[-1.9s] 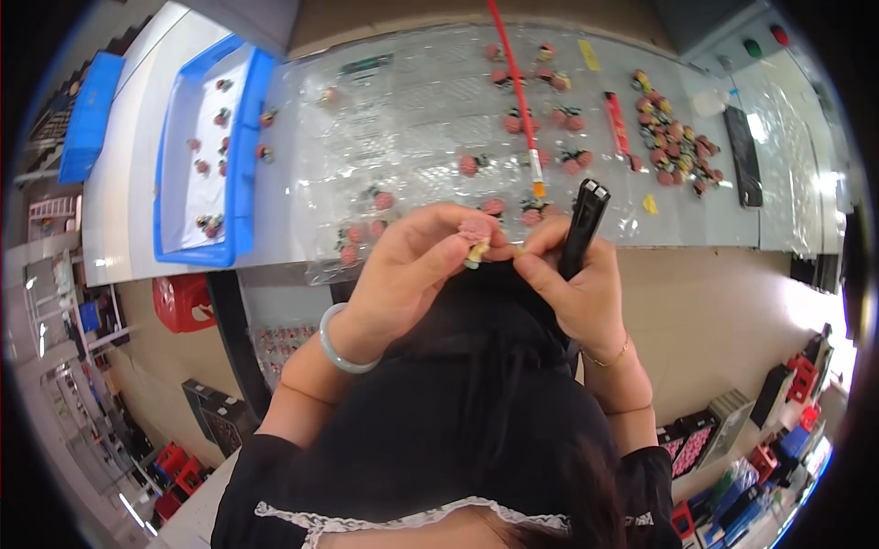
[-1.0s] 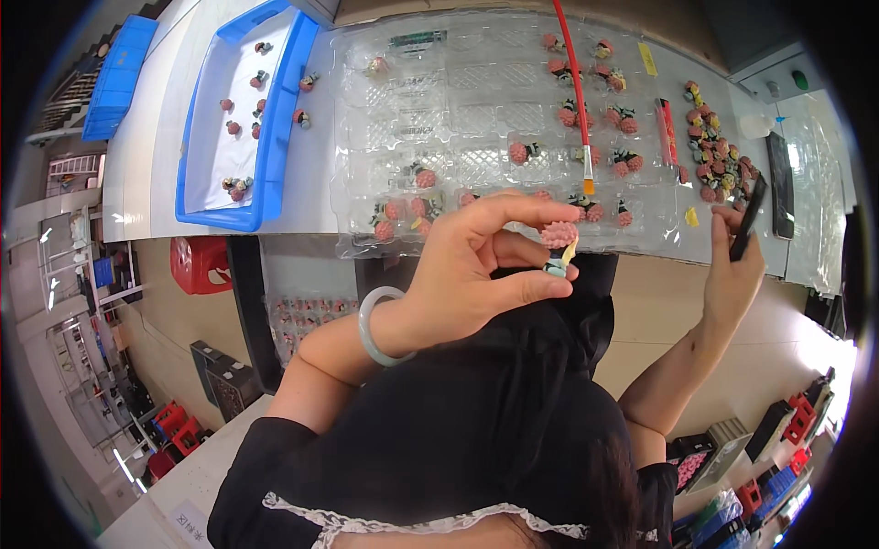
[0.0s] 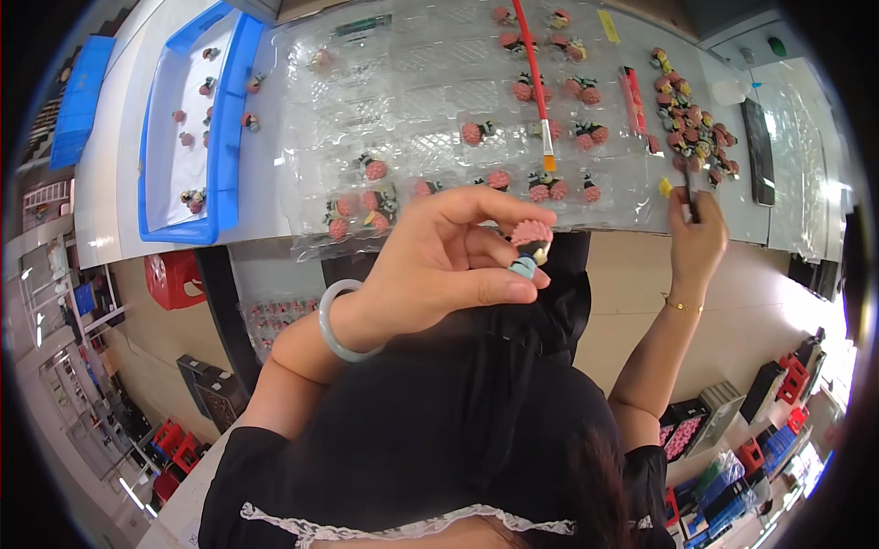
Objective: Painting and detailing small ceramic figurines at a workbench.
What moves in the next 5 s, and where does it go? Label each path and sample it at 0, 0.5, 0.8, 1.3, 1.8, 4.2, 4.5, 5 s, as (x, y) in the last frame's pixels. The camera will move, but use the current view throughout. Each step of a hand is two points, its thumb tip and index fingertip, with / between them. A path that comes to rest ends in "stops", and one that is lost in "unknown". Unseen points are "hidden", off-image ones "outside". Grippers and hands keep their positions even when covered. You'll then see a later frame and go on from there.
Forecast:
pink-haired figurine: (530, 247) (548, 264) (548, 285) (546, 292) (539, 300) (533, 317) stops
black tweezers: (691, 195) (755, 274) (755, 284) (679, 299) (620, 312) (572, 320) stops
left hand: (527, 300)/(541, 213) (535, 324)/(561, 225) (523, 343)/(557, 241) (525, 361)/(560, 253) (522, 382)/(544, 266) (520, 397)/(535, 294) (522, 392)/(536, 291) (521, 399)/(538, 290)
right hand: (684, 195)/(691, 198) (759, 241)/(751, 208) (765, 255)/(745, 231) (733, 312)/(696, 265) (567, 314)/(596, 287) (538, 334)/(586, 312) unknown

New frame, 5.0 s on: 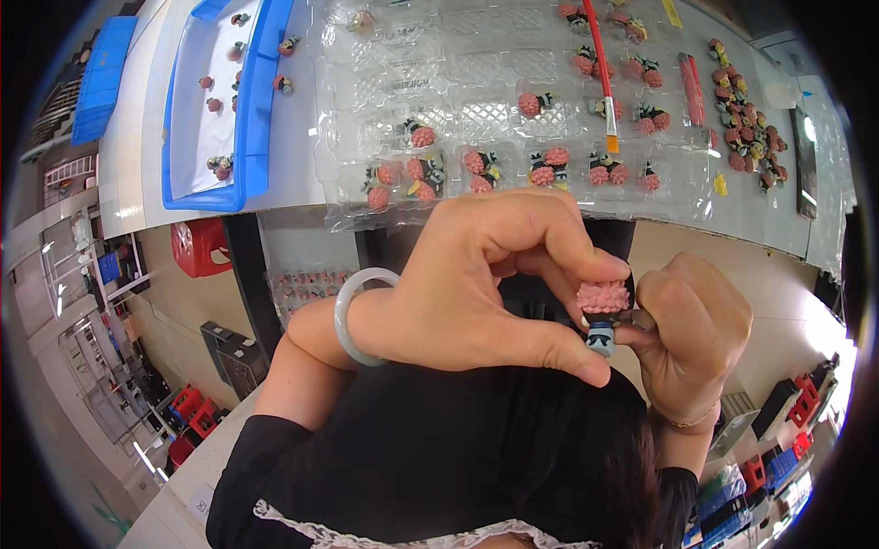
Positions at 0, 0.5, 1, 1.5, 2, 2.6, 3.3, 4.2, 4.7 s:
pink-haired figurine: (602, 313) (600, 313) (599, 312) (597, 307) (596, 303) (596, 302) (591, 292) (482, 259) (525, 279)
black tweezers: (640, 318) (642, 313) (635, 317) (637, 312) (639, 306) (637, 304) (636, 292) hidden hidden
right hand: (595, 337)/(648, 305) (595, 325)/(647, 307) (593, 326)/(648, 311) (597, 321)/(647, 309) (593, 317)/(651, 298) (595, 317)/(651, 295) (591, 310)/(647, 289) (545, 301)/(579, 279) (567, 311)/(602, 300)

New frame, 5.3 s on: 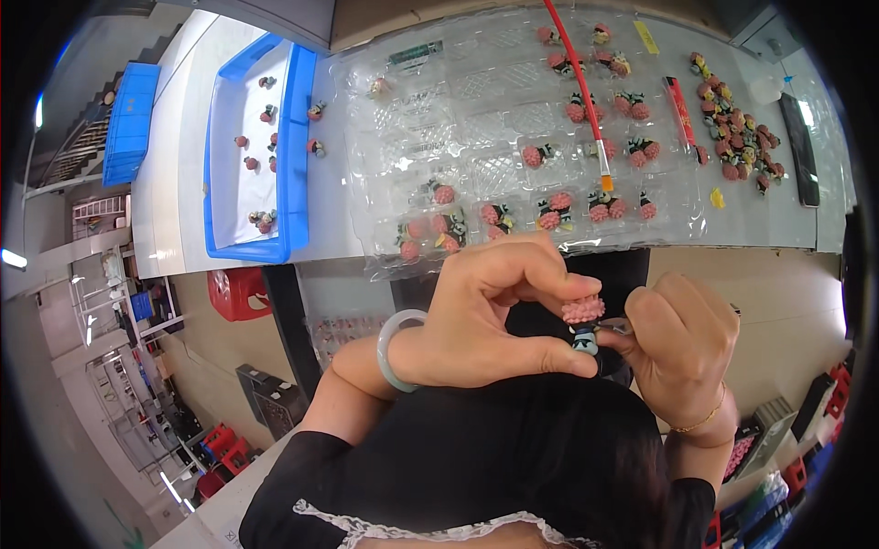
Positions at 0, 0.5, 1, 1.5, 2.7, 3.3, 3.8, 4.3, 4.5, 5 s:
pink-haired figurine: (584, 323) (593, 331) (592, 333) (593, 338) (600, 336) (598, 333) (598, 332) (601, 329) (601, 328) (597, 320)
black tweezers: (617, 324) (626, 332) (627, 335) (628, 339) (638, 339) (636, 335) (637, 336) (635, 335) (638, 330) (637, 321)
left hand: (578, 389)/(588, 298) (584, 392)/(595, 305) (584, 396)/(597, 305) (582, 404)/(596, 313) (581, 400)/(603, 308) (580, 396)/(600, 303) (586, 392)/(603, 303) (589, 387)/(608, 298) (585, 388)/(607, 297) (586, 381)/(602, 290)
right hand: (598, 327)/(649, 326) (608, 338)/(653, 325) (607, 339)/(650, 331) (607, 348)/(646, 329) (603, 354)/(656, 332) (604, 345)/(652, 324) (604, 344)/(652, 328) (608, 342)/(654, 328) (606, 339)/(651, 323) (604, 330)/(649, 313)

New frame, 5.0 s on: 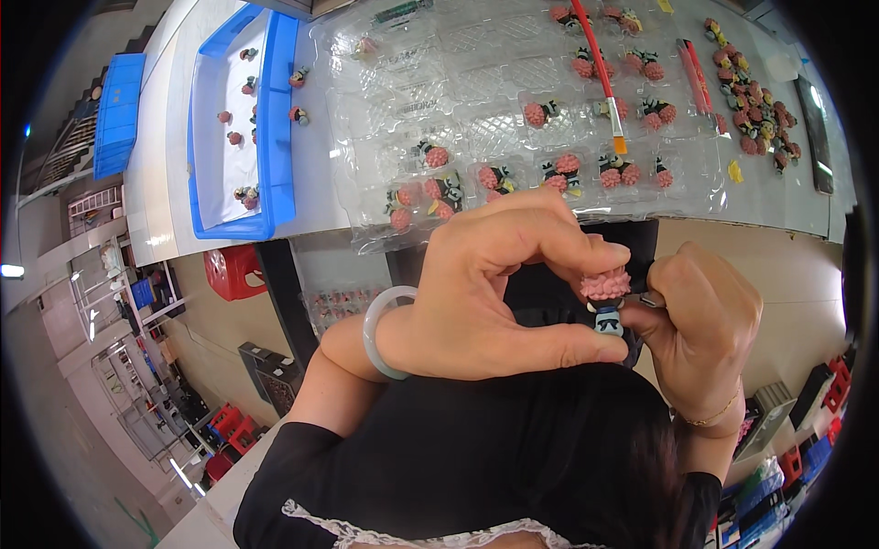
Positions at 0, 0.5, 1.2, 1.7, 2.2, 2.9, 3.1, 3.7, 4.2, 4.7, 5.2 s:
pink-haired figurine: (606, 298) (556, 233) (564, 217) (579, 223) (578, 235) (586, 272) (589, 280) (591, 289) (594, 292) (597, 276) (572, 229)
black tweezers: (651, 299) (613, 68) (783, 166) (779, 210) (684, 102) (648, 274) (645, 279) (639, 291) (642, 292) (639, 284) (778, 198)
red paintbrush: (600, 62) (591, 43) (747, 145) (748, 194) (680, 69) (656, 67) stops
left hand: (592, 368)/(613, 262) (565, 286)/(561, 192) (580, 267)/(559, 189) (589, 272)/(573, 202) (568, 294)/(575, 201) (574, 362)/(589, 222) (578, 370)/(591, 234) (577, 376)/(593, 247) (576, 384)/(598, 249) (585, 366)/(605, 241) (571, 281)/(579, 193)
right hand: (613, 309)/(664, 290) (606, 79)/(633, 80) (740, 151)/(733, 115) (712, 163)/(702, 141) (676, 108)/(684, 110) (596, 292)/(648, 276) (594, 300)/(637, 255) (593, 305)/(642, 269) (591, 304)/(644, 290) (601, 289)/(650, 286) (763, 192)/(768, 196)

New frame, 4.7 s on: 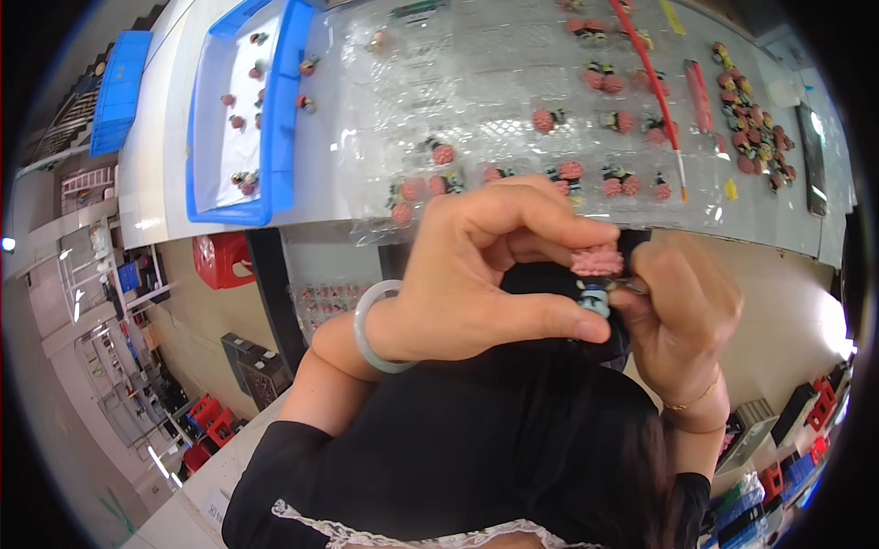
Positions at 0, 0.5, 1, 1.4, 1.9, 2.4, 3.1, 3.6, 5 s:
pink-haired figurine: (596, 274) (572, 230) (576, 230) (658, 288) hidden hidden (727, 297) (713, 294) hidden
black tweezers: (633, 285) (769, 214) (752, 203) (749, 204) (740, 196) (766, 217) (768, 348) (749, 351) (825, 260)
left hand: (581, 362)/(605, 241) (568, 280)/(580, 196) (576, 281)/(580, 196) (639, 311)/(663, 257) (697, 274)/(694, 262) (696, 266)/(694, 255) (715, 336)/(738, 280) (703, 328)/(723, 282) (549, 139)/(552, 122)
right hand: (597, 289)/(644, 288) (753, 208)/(758, 212) (735, 196)/(737, 196) (735, 197)/(739, 200) (734, 197)/(736, 200) (750, 209)/(749, 214) (732, 307)/(751, 303) (701, 318)/(722, 306) (843, 223)/(831, 196)

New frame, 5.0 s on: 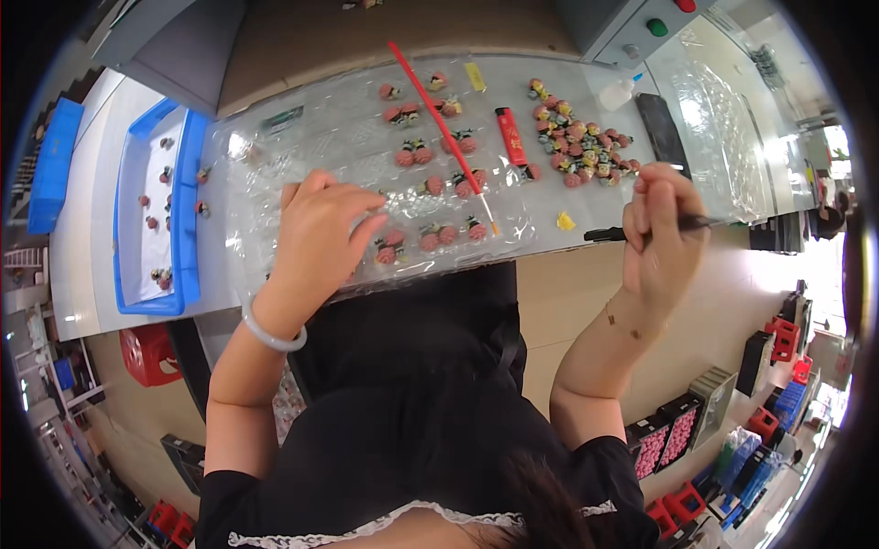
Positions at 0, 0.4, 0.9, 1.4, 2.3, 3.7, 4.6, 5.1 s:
black tweezers: (648, 229) (634, 240) (590, 228) (598, 223) (568, 317) (604, 219) (610, 277) (511, 331)
pink-haired figurine: (375, 201) (375, 201) (375, 201) (375, 201) (375, 201) (375, 201) (376, 200) (439, 301)
small yellow putty piece: hidden hidden hidden hidden (508, 336) hidden hidden (453, 311)
left hand: (375, 218)/(375, 204) (371, 237)/(369, 219) (371, 245)/(366, 227) (380, 253)/(378, 232) (493, 334)/(500, 306) (366, 222)/(361, 204) (366, 214)/(370, 198) (433, 320)/(436, 270)
right hand: (662, 186)/(643, 170) (609, 215)/(615, 213) (565, 230)/(575, 224) (571, 228)/(582, 233) (500, 345)/(553, 314) (583, 224)/(594, 232) (588, 248)/(590, 242) (455, 308)/(463, 296)

